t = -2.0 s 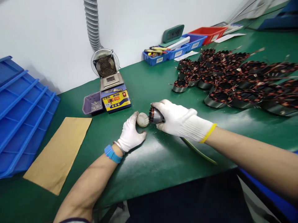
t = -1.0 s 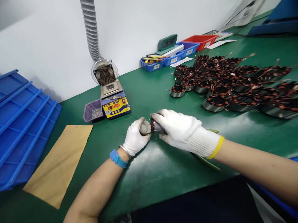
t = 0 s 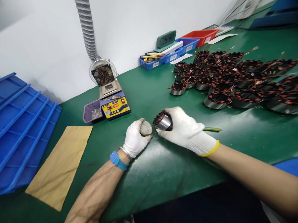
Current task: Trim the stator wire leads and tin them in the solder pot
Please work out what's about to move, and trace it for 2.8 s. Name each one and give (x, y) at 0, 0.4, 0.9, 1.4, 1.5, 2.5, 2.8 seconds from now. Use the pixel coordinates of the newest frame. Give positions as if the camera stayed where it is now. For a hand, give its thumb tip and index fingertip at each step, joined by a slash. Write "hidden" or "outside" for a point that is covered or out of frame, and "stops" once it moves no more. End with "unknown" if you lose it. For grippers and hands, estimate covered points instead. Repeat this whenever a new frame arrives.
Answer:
copper-wound stator: (163, 121) (158, 124) (156, 119) hidden hidden hidden (103, 71)
left hand: (149, 134)/(144, 120) (150, 134)/(145, 120) (150, 134)/(145, 119) (150, 130)/(135, 114) (150, 129)/(135, 114) (150, 129)/(139, 115) (151, 128)/(140, 116)
right hand: (160, 127)/(163, 111) (160, 123)/(152, 126) (156, 121)/(151, 124) (111, 70)/(114, 68) (106, 75)/(108, 73) (109, 83)/(108, 82) (107, 78)/(109, 69)

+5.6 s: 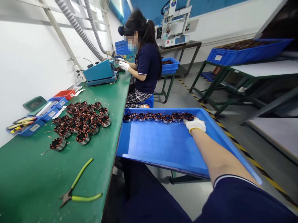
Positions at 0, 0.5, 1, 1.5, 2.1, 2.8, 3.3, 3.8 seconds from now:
copper-wound stator: (105, 121) (105, 121) (106, 133) outside outside outside outside outside

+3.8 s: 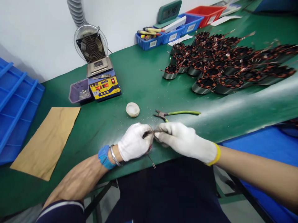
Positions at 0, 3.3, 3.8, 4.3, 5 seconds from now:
green-handled cutting pliers: (168, 116) hidden hidden (164, 142) (172, 127)
left hand: (150, 134)/(150, 139) (147, 130)/(149, 133) (147, 130)/(148, 133) (146, 130)/(148, 132) (148, 149)/(153, 149)

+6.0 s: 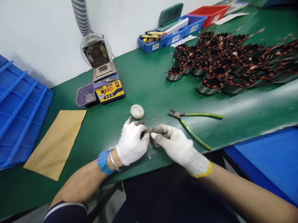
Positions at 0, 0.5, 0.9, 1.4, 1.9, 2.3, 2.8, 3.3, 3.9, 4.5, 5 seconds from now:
copper-wound stator: (143, 137) (145, 140) (146, 141) (147, 141) (147, 141) (148, 141) (148, 141) (138, 134) (149, 143) (148, 141) (148, 141)
left hand: (146, 132)/(147, 135) (148, 134)/(150, 137) (150, 135)/(151, 139) (150, 136)/(151, 139) (151, 136)/(152, 139) (151, 136)/(151, 139) (150, 136)/(152, 139) (142, 133)/(146, 129) (151, 140)/(155, 143) (151, 137)/(153, 139) (151, 137)/(152, 140)
right hand: (151, 134)/(152, 136) (152, 132)/(153, 139) (155, 135)/(154, 138) (154, 135)/(155, 142) (155, 134)/(157, 141) (155, 135)/(157, 143) (159, 136)/(157, 138) (157, 160)/(157, 149) (161, 143)/(159, 145) (159, 142)/(159, 143) (160, 142)/(160, 141)

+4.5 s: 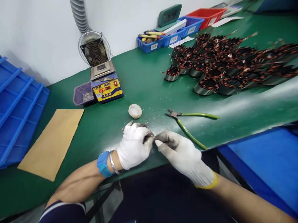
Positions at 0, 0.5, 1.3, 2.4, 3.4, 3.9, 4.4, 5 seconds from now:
copper-wound stator: (146, 140) (146, 140) (147, 140) (149, 143) (146, 142) (146, 147) (149, 143) (148, 142)
left hand: (149, 136)/(151, 138) (148, 136)/(150, 139) (149, 137)/(150, 139) (151, 140)/(152, 143) (148, 138)/(150, 141) (147, 145)/(152, 145) (151, 139)/(152, 142) (150, 138)/(151, 141)

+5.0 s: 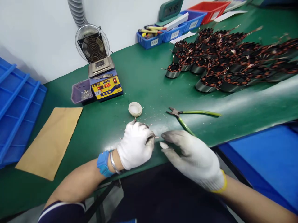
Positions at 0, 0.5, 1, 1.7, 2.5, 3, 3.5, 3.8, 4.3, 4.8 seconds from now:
right hand: (162, 143)/(157, 139) (162, 139)/(153, 137) (164, 143)/(160, 141) (163, 143)/(158, 140) (165, 142)/(156, 138) (163, 141)/(158, 139) (162, 147)/(154, 144) (164, 144)/(157, 141) (162, 141)/(154, 135) (160, 139)/(152, 134)

